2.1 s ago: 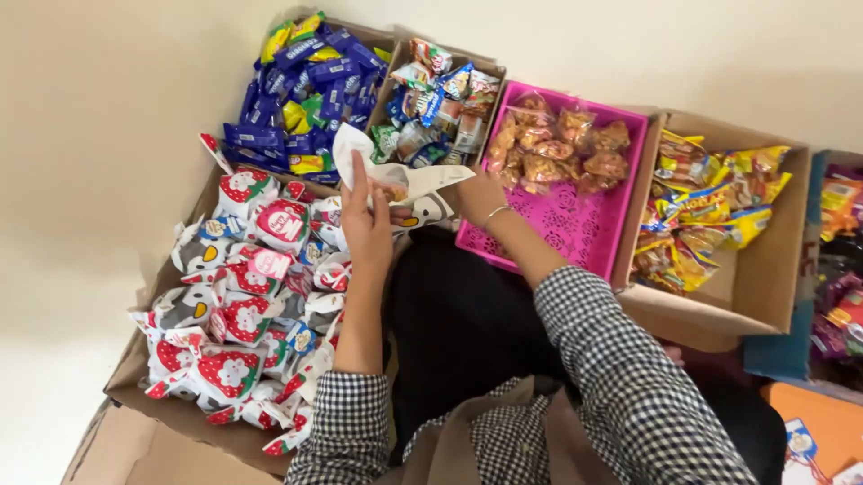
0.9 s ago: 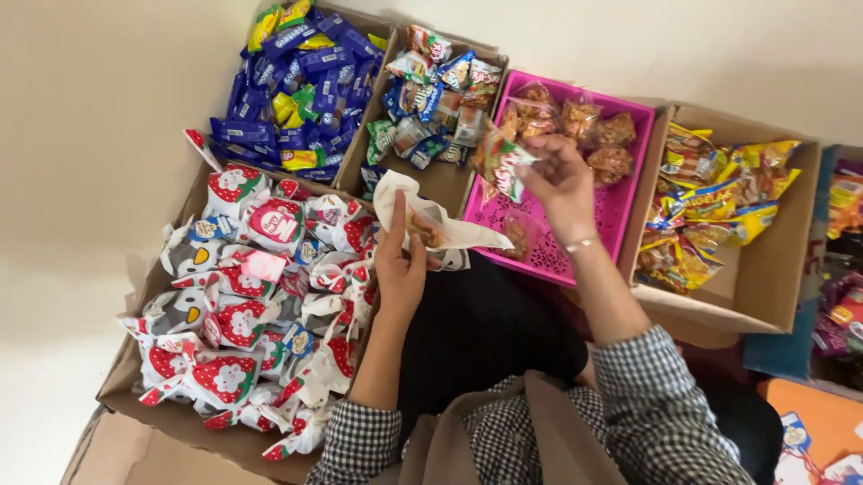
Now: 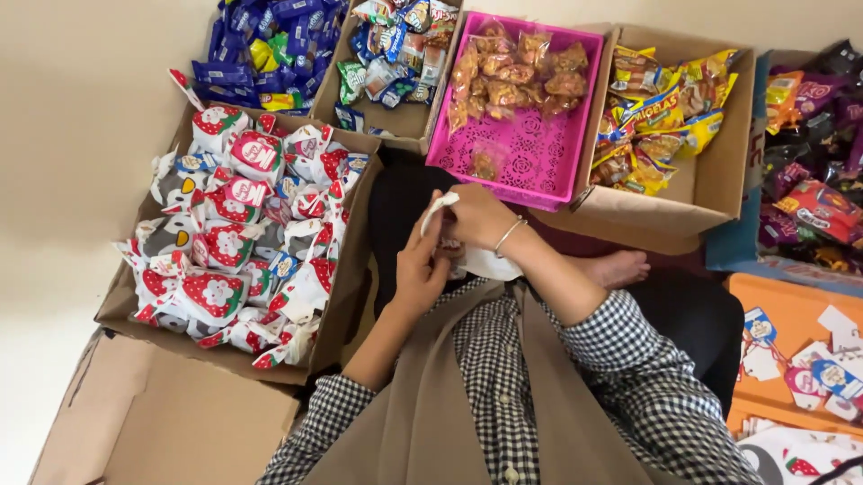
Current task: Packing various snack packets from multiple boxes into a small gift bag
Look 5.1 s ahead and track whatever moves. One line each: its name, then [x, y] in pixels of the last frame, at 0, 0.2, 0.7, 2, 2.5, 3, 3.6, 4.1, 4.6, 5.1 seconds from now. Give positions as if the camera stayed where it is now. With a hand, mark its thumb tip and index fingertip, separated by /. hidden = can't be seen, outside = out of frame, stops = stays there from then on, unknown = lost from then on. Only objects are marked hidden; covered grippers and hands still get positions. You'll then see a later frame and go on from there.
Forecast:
white penguin gift bag: [465, 249] [437, 244] [454, 271] [450, 228] [407, 139] [387, 84] [393, 84] [382, 83] [361, 76] [370, 92]
blue Goriorio cookie packet: hidden hidden hidden hidden hidden hidden [301, 31] [301, 31] [307, 28] [302, 4]
left hand: [438, 254]/[442, 211] [431, 252]/[432, 210] [438, 267]/[446, 225] [434, 245]/[440, 205] [406, 165]/[378, 110] [310, 104]/[315, 90] [315, 76]/[306, 60] [310, 61]/[298, 47] [317, 64]/[308, 50] [298, 12]/[288, 4]
right hand: [447, 230]/[449, 217] [439, 230]/[442, 228] [448, 243]/[451, 239] [484, 229]/[482, 180] [438, 125]/[438, 133] [421, 58]/[421, 67] [424, 52]/[421, 58] [408, 49]/[405, 55] [376, 37]/[373, 42] [393, 54]/[392, 59]

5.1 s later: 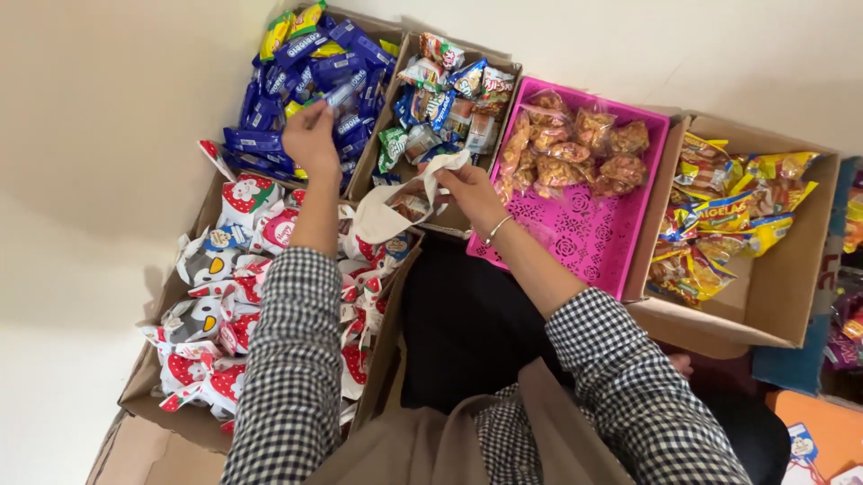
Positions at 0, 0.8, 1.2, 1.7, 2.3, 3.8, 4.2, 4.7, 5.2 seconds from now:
white penguin gift bag: [406, 205] [607, 327] [721, 436] [778, 482] outside outside outside outside outside
blue Goriorio cookie packet: [337, 101] [665, 317] [780, 436] outside outside hidden hidden hidden hidden
left hand: [332, 109]/[323, 102] [627, 293]/[635, 278] [756, 412]/[777, 409] [763, 449]/[742, 437] outside/[769, 483] [778, 442]/[767, 453] outside/[801, 460] outside/[814, 432] [787, 477]/[839, 463]
right hand: [433, 170]/[431, 170] [652, 331]/[660, 309] [768, 449]/[775, 425] outside outside/[761, 478] outside/[806, 467] outside/[826, 478] outside outside

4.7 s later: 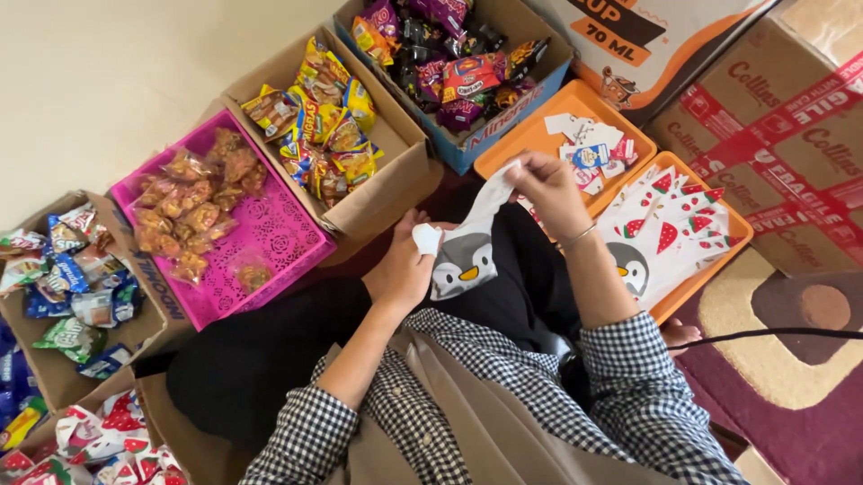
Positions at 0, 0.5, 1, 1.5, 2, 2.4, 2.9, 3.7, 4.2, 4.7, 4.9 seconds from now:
white penguin gift bag: [462, 256] [452, 252] [445, 245] [436, 231] [432, 246] [424, 268] [404, 289] [424, 304] [396, 302] stops
pink and white gift tag: hidden [535, 194] [535, 194] [531, 193] [508, 162] [440, 226] [415, 252] [430, 257] [445, 284] [445, 273] [444, 269]
left hand: [445, 228]/[410, 201] [434, 237]/[437, 201] [423, 224]/[405, 197] [427, 219]/[434, 198] [411, 226]/[423, 229] [430, 228]/[423, 216] [400, 248]/[402, 241] [413, 265]/[411, 256] [361, 257]/[367, 258] [360, 262]/[364, 263] [353, 266]/[356, 260]
right hand: [507, 170]/[507, 174] [552, 198]/[551, 195] [529, 198]/[537, 186] [536, 210]/[539, 195] [531, 161]/[528, 155] [457, 218]/[451, 204] [454, 238]/[449, 234] [456, 196]/[450, 189] [450, 255]/[437, 226] [428, 274]/[428, 258] [440, 228]/[449, 213]

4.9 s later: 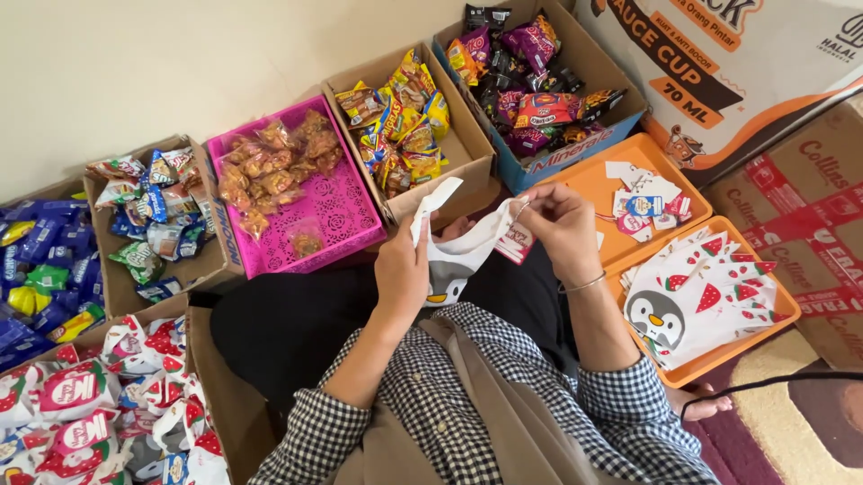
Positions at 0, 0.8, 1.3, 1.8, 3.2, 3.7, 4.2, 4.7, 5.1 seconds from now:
white penguin gift bag: [450, 267] [461, 243] [463, 274] [464, 268] [443, 251] [465, 256] [456, 263] [464, 270] [462, 263]
pink and white gift tag: [514, 241] [492, 253] [492, 254] hidden [475, 258] hidden hidden hidden hidden
left hand: [428, 223]/[428, 223] [478, 242]/[460, 200] [481, 238]/[480, 236] [470, 270]/[474, 233] [454, 219]/[439, 218] [447, 221]/[428, 205] [415, 204]/[406, 191] [400, 194]/[394, 182] [432, 223]/[426, 220]
right hand: [512, 211]/[522, 200] [488, 234]/[484, 202] [487, 235]/[498, 218] [492, 224]/[505, 219] [464, 284]/[459, 230] [484, 211]/[482, 221] [469, 220]/[463, 228] [473, 223]/[466, 235] [484, 211]/[477, 229]

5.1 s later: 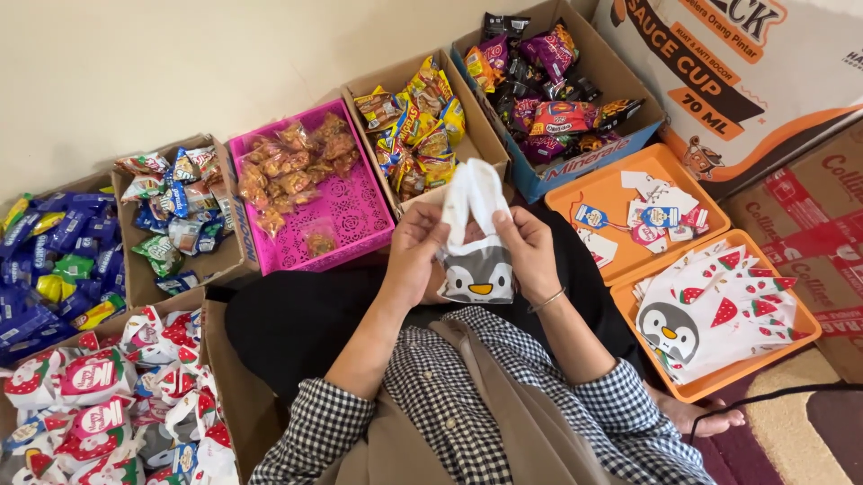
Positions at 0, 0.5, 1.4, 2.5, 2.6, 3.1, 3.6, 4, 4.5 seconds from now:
white penguin gift bag: [476, 264] [464, 254] [470, 265] [443, 266] [440, 261] [268, 291] [93, 358] [112, 363] [112, 363]
left hand: [448, 223]/[442, 220] [456, 218]/[443, 215] [448, 217]/[459, 221] [433, 235]/[427, 210] [452, 281]/[421, 216] [282, 299]/[241, 292] [95, 354]/[60, 380] [103, 365]/[79, 424] [415, 287]/[411, 283]
right hand: [500, 213]/[493, 231] [461, 249]/[498, 213] [467, 245]/[470, 229] [461, 218]/[458, 227] [454, 215]/[451, 220] [419, 224]/[417, 226] [459, 234]/[458, 233] [461, 237]/[459, 236] [475, 225]/[473, 221]

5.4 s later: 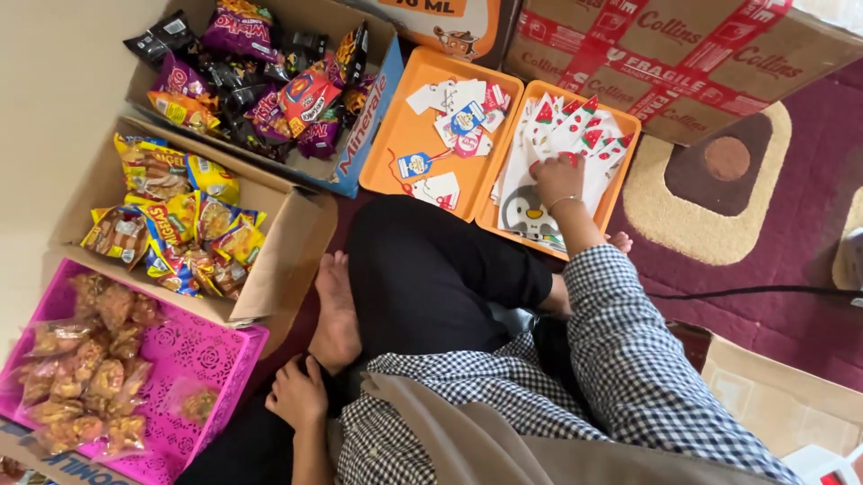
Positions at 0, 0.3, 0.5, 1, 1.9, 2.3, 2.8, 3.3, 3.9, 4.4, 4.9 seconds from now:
white penguin gift bag: [534, 205] [511, 173] [429, 209] [289, 388] [184, 461] [182, 440] [168, 464] [192, 444] [143, 482] outside outside
left hand: [311, 360]/[299, 359] [306, 345]/[295, 333] [347, 309]/[340, 303] [258, 358]/[260, 357] [165, 450]/[155, 462] [196, 452]/[168, 449] [147, 463]/[148, 461] [195, 446]/[147, 462] outside outside outside
right hand: [541, 180]/[538, 176] [515, 163]/[524, 156] [433, 194]/[438, 184] [293, 345]/[291, 328] [207, 405]/[195, 413] [228, 395]/[226, 382] [229, 416]/[201, 420] [247, 390]/[224, 392] [178, 479]/[134, 482] outside [195, 403]/[195, 391]

